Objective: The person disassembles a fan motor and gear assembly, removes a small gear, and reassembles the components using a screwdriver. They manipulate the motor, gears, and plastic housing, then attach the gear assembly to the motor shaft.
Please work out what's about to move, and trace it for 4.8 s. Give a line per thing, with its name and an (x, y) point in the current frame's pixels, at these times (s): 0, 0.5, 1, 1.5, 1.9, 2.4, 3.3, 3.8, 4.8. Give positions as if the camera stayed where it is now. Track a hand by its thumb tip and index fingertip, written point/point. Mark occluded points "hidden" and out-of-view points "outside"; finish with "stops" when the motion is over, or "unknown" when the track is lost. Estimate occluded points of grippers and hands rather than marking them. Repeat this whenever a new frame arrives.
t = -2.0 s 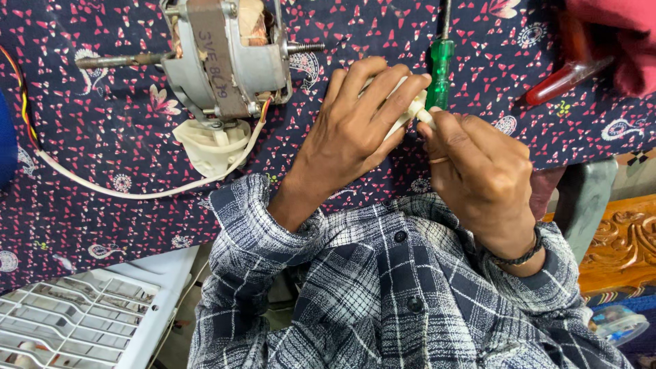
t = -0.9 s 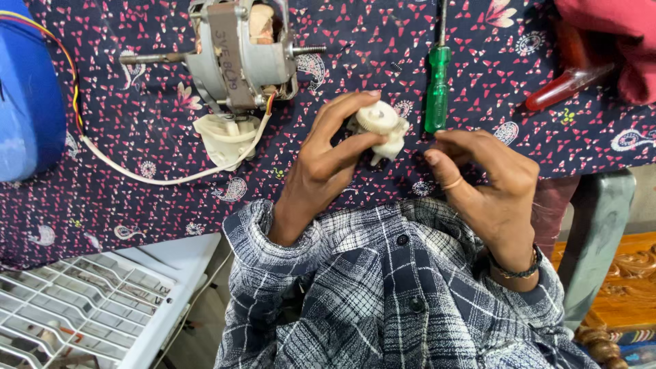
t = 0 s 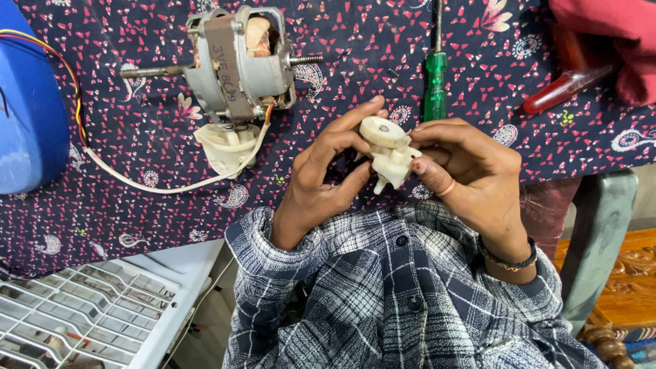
cream plastic gear assembly: (388, 153) (380, 143) (380, 175) (382, 174) (357, 171) (354, 138) (353, 152) (339, 165) (353, 165)
green-handled screwdriver: (437, 70) (437, 70) (437, 70) (437, 70) (437, 70) (483, 11) (462, 37) stops
left hand: (378, 164)/(366, 139) (390, 207)/(370, 119) (387, 216)/(372, 153) (388, 209)/(370, 152) (365, 204)/(341, 147) (369, 165)/(334, 118) (372, 177)/(340, 143) (368, 177)/(323, 144) (364, 184)/(337, 188)
right hand: (418, 163)/(418, 133) (408, 168)/(418, 130) (421, 171)/(410, 135) (413, 154)/(407, 129) (410, 155)/(411, 131) (433, 113)/(458, 67) (378, 98)/(385, 88) (321, 110)/(321, 94) (379, 194)/(377, 178)

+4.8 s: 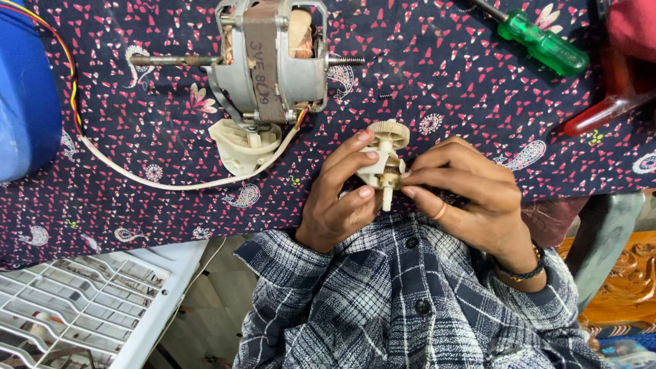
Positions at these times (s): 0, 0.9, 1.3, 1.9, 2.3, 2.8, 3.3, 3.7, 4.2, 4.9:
left hand: (388, 179)/(371, 183) (392, 189)/(382, 170) (389, 188)/(376, 177) (387, 191)/(376, 177) (386, 188)/(372, 175) (384, 188)/(372, 177) (380, 190)/(369, 177) (380, 193)/(369, 183) (381, 191)/(373, 179) (356, 174)/(347, 168)
right hand: (409, 191)/(409, 175) (402, 177)/(399, 162) (393, 177)/(394, 161) (401, 189)/(388, 169) (400, 193)/(386, 171) (421, 139)/(423, 124) (411, 154)/(415, 144) (403, 202)/(390, 182) (409, 201)/(390, 184) (412, 191)/(415, 178)

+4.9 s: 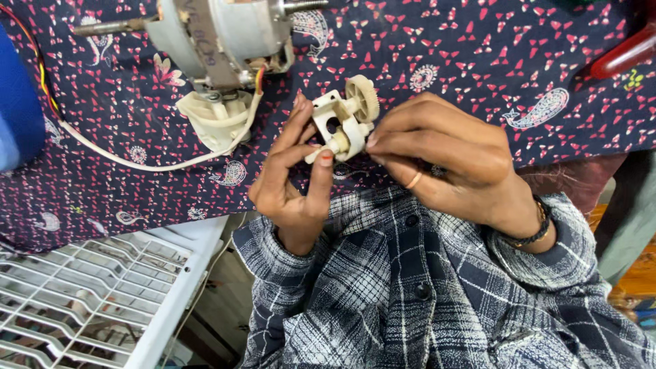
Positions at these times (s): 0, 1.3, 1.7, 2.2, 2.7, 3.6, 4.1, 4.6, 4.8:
cream plastic gear assembly: (344, 120) (354, 116) (354, 116) (355, 117) (355, 114) (356, 113) (360, 115) stops
left hand: (324, 146)/(315, 140) (346, 147)/(332, 142) (353, 156)/(341, 138) (348, 156)/(342, 138) (347, 158)/(341, 137) (342, 148)/(340, 135) (338, 152)/(342, 142) (344, 159)/(351, 145) (356, 166)/(353, 147)
right hand: (381, 158)/(379, 143) (364, 167)/(368, 160) (374, 154)/(367, 138) (368, 162)/(361, 143) (368, 158)/(360, 145) (361, 151)/(360, 135) (364, 164)/(360, 142) (384, 142)/(392, 120) (383, 133)/(391, 108)

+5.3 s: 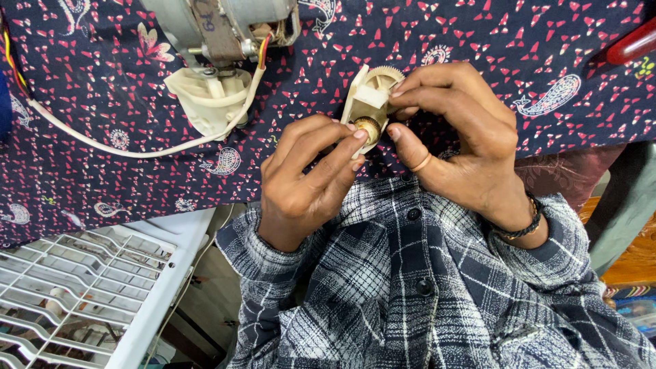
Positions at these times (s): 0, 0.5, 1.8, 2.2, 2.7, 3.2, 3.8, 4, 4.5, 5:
cream plastic gear assembly: (371, 106) (380, 88) (407, 109) (424, 102) (426, 101) (437, 50) outside outside outside (445, 6)
left hand: (363, 151)/(364, 128) (381, 119)/(385, 95) (411, 132)/(419, 37) (420, 128)/(442, 58) (422, 111)/(446, 64) (501, 76)/(430, 23) outside outside (514, 43)/outside (436, 79)/(464, 11)
right hand: (392, 124)/(401, 97) (380, 141)/(401, 94) (424, 135)/(416, 95) (436, 120)/(450, 94) (439, 121)/(454, 81) (507, 65)/(543, 6) (511, 44)/(518, 25) (486, 45)/(455, 19) (473, 45)/(452, 13) (529, 35)/(527, 30)

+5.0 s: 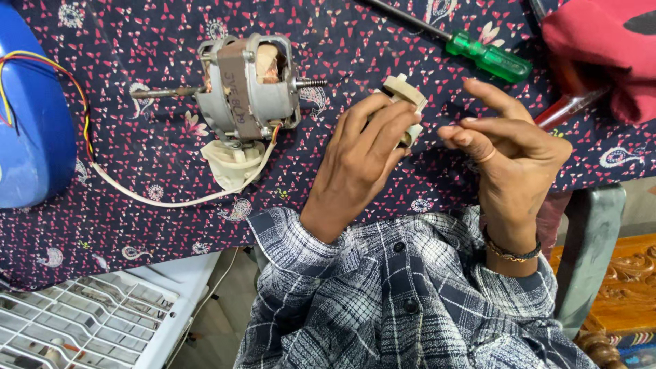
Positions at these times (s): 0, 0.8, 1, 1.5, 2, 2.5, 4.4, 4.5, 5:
cream plastic gear assembly: (404, 108) (403, 114) (406, 114) (340, 117) (353, 108) (371, 108) (367, 117) (367, 117) (358, 127)
metal fan motor with cable and plastic mount: (247, 88) (247, 88) (247, 88) (247, 88) (247, 88) (247, 88) (247, 88) (247, 88) (233, 92)
red cloth: (609, 46) (609, 46) (609, 46) (609, 46) (609, 46) outside hidden hidden hidden
left hand: (403, 154)/(415, 114) (405, 153)/(404, 110) (403, 159)/(404, 117) (365, 147)/(334, 122) (366, 146)/(347, 108) (370, 145)/(360, 110) (224, 213)/(214, 210) (182, 228)/(169, 227) (154, 141)/(138, 138)
right hand: (463, 128)/(464, 123) (441, 137)/(448, 130) (447, 133)/(447, 123) (430, 187)/(462, 129) (423, 214)/(414, 172) outside unknown

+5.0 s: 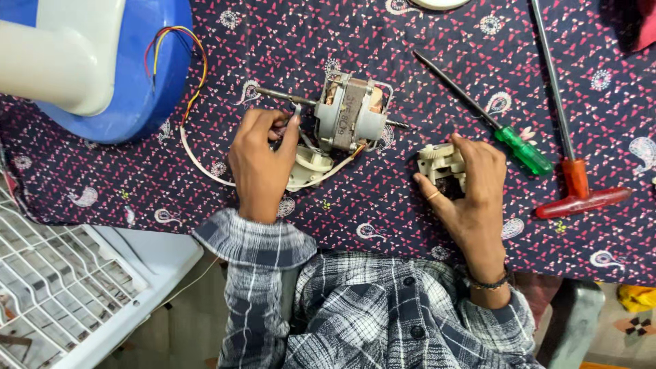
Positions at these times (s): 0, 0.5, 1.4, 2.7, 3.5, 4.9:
cream plastic gear assembly: (442, 166) (454, 176) (480, 172) (465, 186) (470, 186) (375, 85)
metal fan motor with cable and plastic mount: (351, 113) (350, 114) (345, 114) (355, 126) (357, 114) (346, 108)
left hand: (292, 123)/(281, 117) (306, 117)/(292, 107) (377, 174)/(380, 162) (320, 176)/(323, 165) (302, 109)/(309, 101) (304, 110)/(313, 105)
right hand: (422, 180)/(455, 138) (429, 186)/(473, 149) (470, 186)/(490, 146) (451, 204)/(487, 167) (455, 204)/(491, 168) (359, 119)/(375, 45)

